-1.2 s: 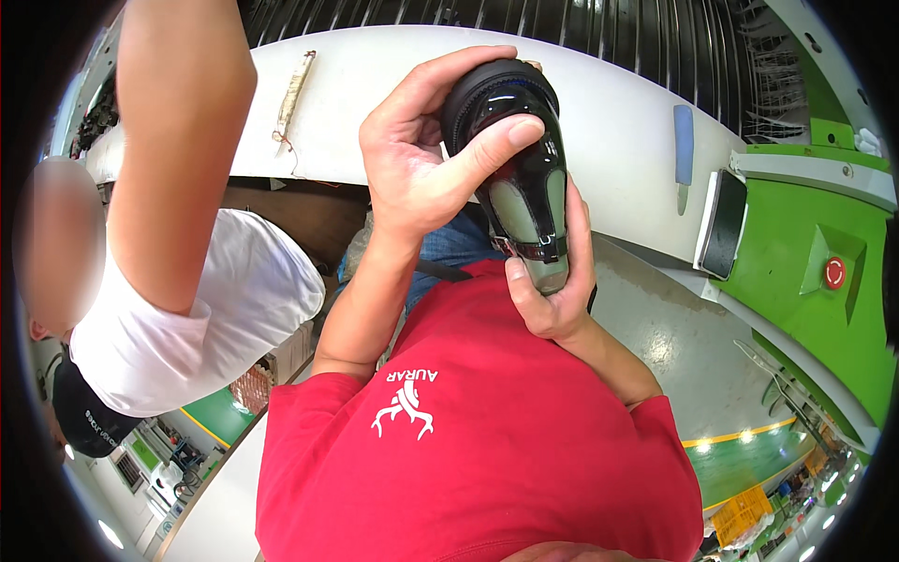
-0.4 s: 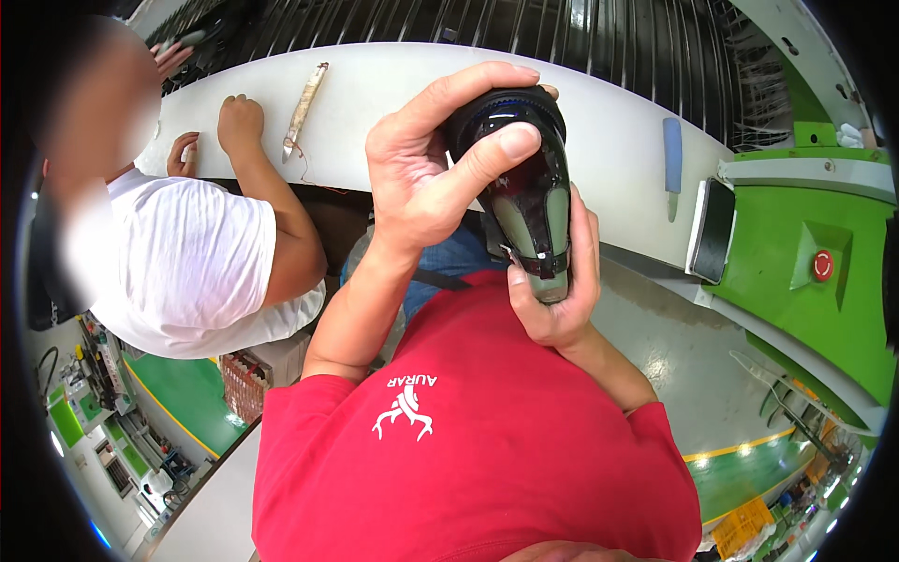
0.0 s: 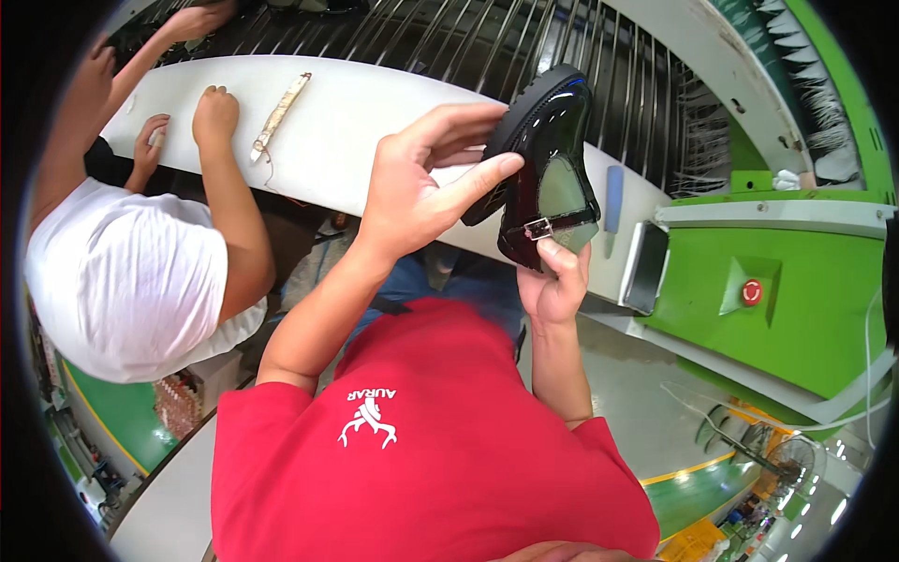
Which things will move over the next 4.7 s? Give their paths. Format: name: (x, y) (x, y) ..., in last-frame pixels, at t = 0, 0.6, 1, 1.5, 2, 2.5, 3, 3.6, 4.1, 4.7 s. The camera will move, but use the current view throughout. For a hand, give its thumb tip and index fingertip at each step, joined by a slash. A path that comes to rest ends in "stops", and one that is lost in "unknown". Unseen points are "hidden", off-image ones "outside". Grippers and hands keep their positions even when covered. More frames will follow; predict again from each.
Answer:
black patent buckle shoe on a green last: (545, 166) (539, 156) (519, 158) (397, 245) (406, 273) (411, 273) (416, 223) (455, 148) (442, 132) (465, 149)
left hand: (514, 165)/(499, 105) (494, 164)/(489, 131) (462, 165)/(465, 146) (342, 195)/(354, 163) (363, 229)/(369, 188) (384, 226)/(383, 180) (355, 137)/(377, 132) (458, 184)/(436, 104) (428, 114)/(410, 84) (452, 172)/(454, 103)
right hand: (546, 249)/(549, 188) (550, 227)/(548, 177) (525, 226)/(555, 160) (424, 269)/(448, 214) (423, 237)/(425, 214) (442, 219)/(445, 227) (442, 309)/(452, 244) (487, 128)/(497, 66) (529, 61)/(471, 67) (535, 106)/(478, 95)

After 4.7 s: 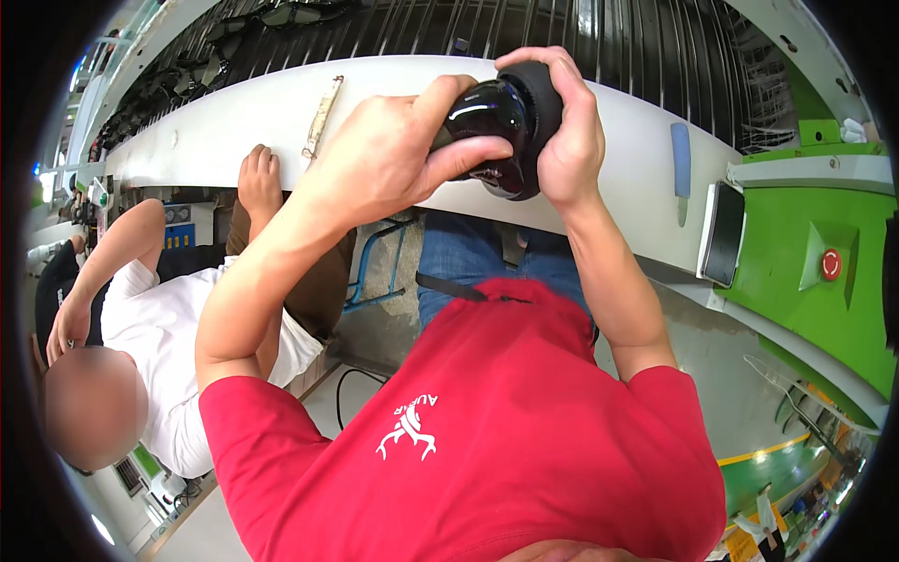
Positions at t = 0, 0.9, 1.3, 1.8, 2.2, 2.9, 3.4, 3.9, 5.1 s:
black patent buckle shoe on a green last: (500, 129) (490, 199) (489, 176) (494, 187) (514, 178) (467, 155) (470, 151) (474, 131) (517, 179)
blue-handled knife: (681, 170) (681, 170) (681, 170) (681, 170) (681, 170) (681, 170) (681, 170) (681, 170) (640, 173)
left hand: (490, 157)/(477, 84) (472, 223)/(489, 149) (458, 207)/(449, 153) (498, 218)/(475, 139) (496, 204)/(482, 130) (452, 195)/(437, 117) (453, 179)/(438, 118) (505, 199)/(495, 111) (521, 208)/(522, 131)
right hand: (563, 71)/(502, 70) (484, 261)/(482, 154) (536, 200)/(524, 175) (518, 208)/(546, 153) (532, 211)/(566, 93) (482, 190)/(491, 98) (481, 192)/(493, 102) (505, 223)/(528, 99) (606, 166)/(633, 124)

